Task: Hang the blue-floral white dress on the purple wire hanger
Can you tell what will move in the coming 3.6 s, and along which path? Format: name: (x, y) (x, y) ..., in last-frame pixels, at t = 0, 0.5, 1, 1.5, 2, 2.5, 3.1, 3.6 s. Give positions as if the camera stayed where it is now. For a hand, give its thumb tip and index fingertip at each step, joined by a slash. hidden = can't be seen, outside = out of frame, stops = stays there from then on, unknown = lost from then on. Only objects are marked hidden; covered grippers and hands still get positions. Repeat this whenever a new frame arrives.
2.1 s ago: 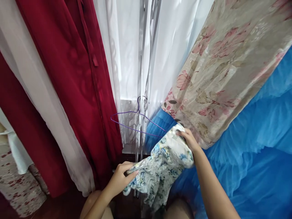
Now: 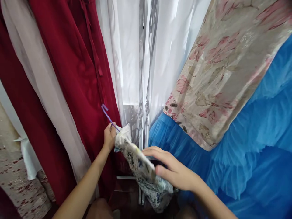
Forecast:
blue-floral white dress: (144, 172) (119, 175) (140, 158) (145, 164) (142, 164) (147, 160) (146, 154) (145, 163)
purple wire hanger: (116, 128) (140, 146) (151, 124) (151, 126) stops
left hand: (116, 123)/(117, 129) (155, 138)/(159, 143) (130, 174)/(131, 167) (146, 185)/(143, 172) (145, 187)/(142, 176) (141, 183)/(133, 176) (150, 182)/(151, 187) (147, 144)/(150, 137)
right hand: (158, 158)/(144, 150) (174, 152)/(172, 159) (182, 130)/(176, 132) (158, 176)/(155, 184) (148, 172)/(151, 183) (155, 174)/(157, 186) (156, 142)/(156, 151) (154, 133)/(154, 139)

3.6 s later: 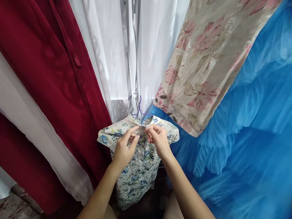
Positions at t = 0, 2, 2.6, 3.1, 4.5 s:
blue-floral white dress: (138, 159) (156, 192) (130, 171) (123, 162) (145, 153)
right hand: (146, 128)/(146, 133) (172, 185)/(173, 179) (149, 136)/(143, 133) (149, 139)/(144, 139) (166, 127)/(156, 128)

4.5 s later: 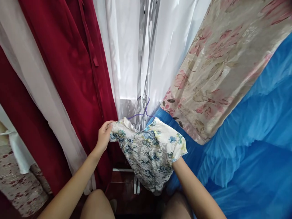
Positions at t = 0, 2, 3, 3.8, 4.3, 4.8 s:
blue-floral white dress: (148, 152) (134, 157) (141, 154) (134, 153) (143, 155) (151, 179)
purple wire hanger: (145, 119) (139, 120) stops
left hand: (114, 124)/(115, 123) (122, 174)/(126, 170) (145, 172)/(145, 177) (124, 118)/(125, 120) (114, 146)/(115, 146) (154, 156)/(150, 143)
right hand: (171, 130)/(162, 130) (151, 174)/(149, 177) (145, 146)/(144, 155) (139, 138)/(142, 145) (156, 150)/(153, 154) (158, 156)/(148, 158)

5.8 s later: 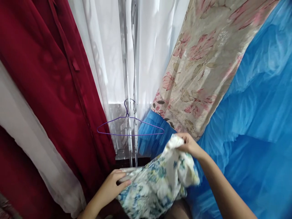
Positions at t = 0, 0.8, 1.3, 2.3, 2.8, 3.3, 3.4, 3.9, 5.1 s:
blue-floral white dress: (157, 182) (131, 159) (131, 165) (70, 218) (105, 202) (141, 165) (135, 165) (130, 168) (138, 170)
purple wire hanger: (129, 126) (129, 126) (125, 126) (81, 160) (115, 156) (141, 118) (134, 120) (137, 126) (137, 126)
left hand: (131, 180)/(129, 183) (91, 143)/(92, 144) (108, 121)/(104, 127) (106, 119)/(113, 138) (143, 131)/(146, 138) (93, 151)/(115, 146) (96, 155)/(112, 149) (121, 172)/(118, 166) (124, 183)/(114, 176)
right hand: (175, 148)/(172, 145) (149, 127)/(149, 129) (155, 128)/(154, 133) (142, 150)/(139, 144) (165, 155)/(165, 162) (181, 127)/(179, 129) (176, 126)/(174, 129) (163, 164)/(161, 166) (145, 181)/(149, 191)

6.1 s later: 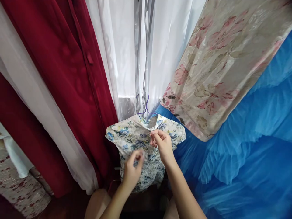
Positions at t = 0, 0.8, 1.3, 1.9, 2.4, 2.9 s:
blue-floral white dress: (144, 152) (149, 153) (155, 193) (147, 184) (135, 159) (143, 153)
left hand: (143, 157)/(144, 153) (121, 152)/(121, 157) (157, 163)/(158, 168) (124, 180)/(118, 180) (110, 135)/(112, 132) (133, 121)/(132, 119)
right hand: (151, 132)/(150, 137) (155, 152)/(153, 155) (161, 167)/(151, 177) (172, 164)/(162, 159) (156, 140)/(157, 142) (167, 131)/(166, 134)

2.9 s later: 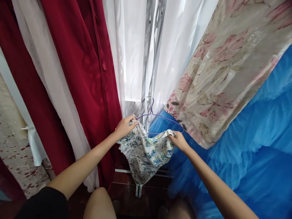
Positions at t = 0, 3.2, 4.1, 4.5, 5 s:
blue-floral white dress: (145, 153) (131, 157) (135, 155) (142, 150) (141, 149)
left hand: (137, 122)/(137, 121) (121, 164)/(124, 160) (128, 169)/(123, 163) (145, 171)/(146, 168) (144, 172)/(146, 173)
right hand: (169, 135)/(168, 138) (148, 177)/(150, 184) (145, 165)/(147, 173) (146, 170)/(145, 180) (146, 170)/(144, 179)

